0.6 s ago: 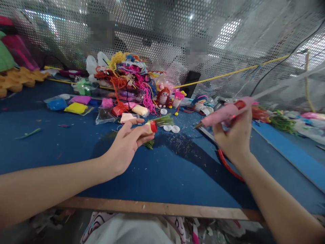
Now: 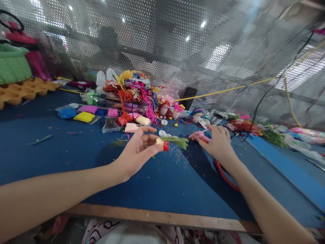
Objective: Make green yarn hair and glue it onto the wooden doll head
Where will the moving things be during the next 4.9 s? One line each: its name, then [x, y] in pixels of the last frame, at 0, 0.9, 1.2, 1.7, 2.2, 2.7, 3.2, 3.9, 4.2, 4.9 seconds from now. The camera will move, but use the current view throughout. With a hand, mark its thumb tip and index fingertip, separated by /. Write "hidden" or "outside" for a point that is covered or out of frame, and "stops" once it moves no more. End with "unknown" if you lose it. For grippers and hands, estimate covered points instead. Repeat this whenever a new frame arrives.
wooden doll with red body and green hair: [164, 144] [170, 158] [155, 122] [148, 123] [152, 127] [156, 134] [157, 139] [156, 136] [158, 143] [161, 149]
small bunch of green yarn strands: [151, 153] [151, 153] [151, 153] [145, 149] [148, 154] [146, 161] [146, 163] [160, 163] [169, 150] [169, 149]
left hand: [161, 143]/[155, 133] [169, 164]/[167, 145] [155, 126]/[146, 113] [146, 125]/[143, 121] [147, 128]/[144, 124] [150, 135]/[148, 131] [152, 139]/[152, 137] [152, 138]/[149, 133] [160, 143]/[152, 133] [163, 152]/[159, 144]
right hand: [200, 137]/[203, 127] [200, 168]/[187, 147] [177, 147]/[171, 147] [151, 150]/[149, 150] [154, 152]/[152, 154] [153, 163]/[151, 161] [152, 164]/[150, 165] [166, 163]/[165, 165] [173, 154]/[173, 151] [173, 154]/[174, 153]

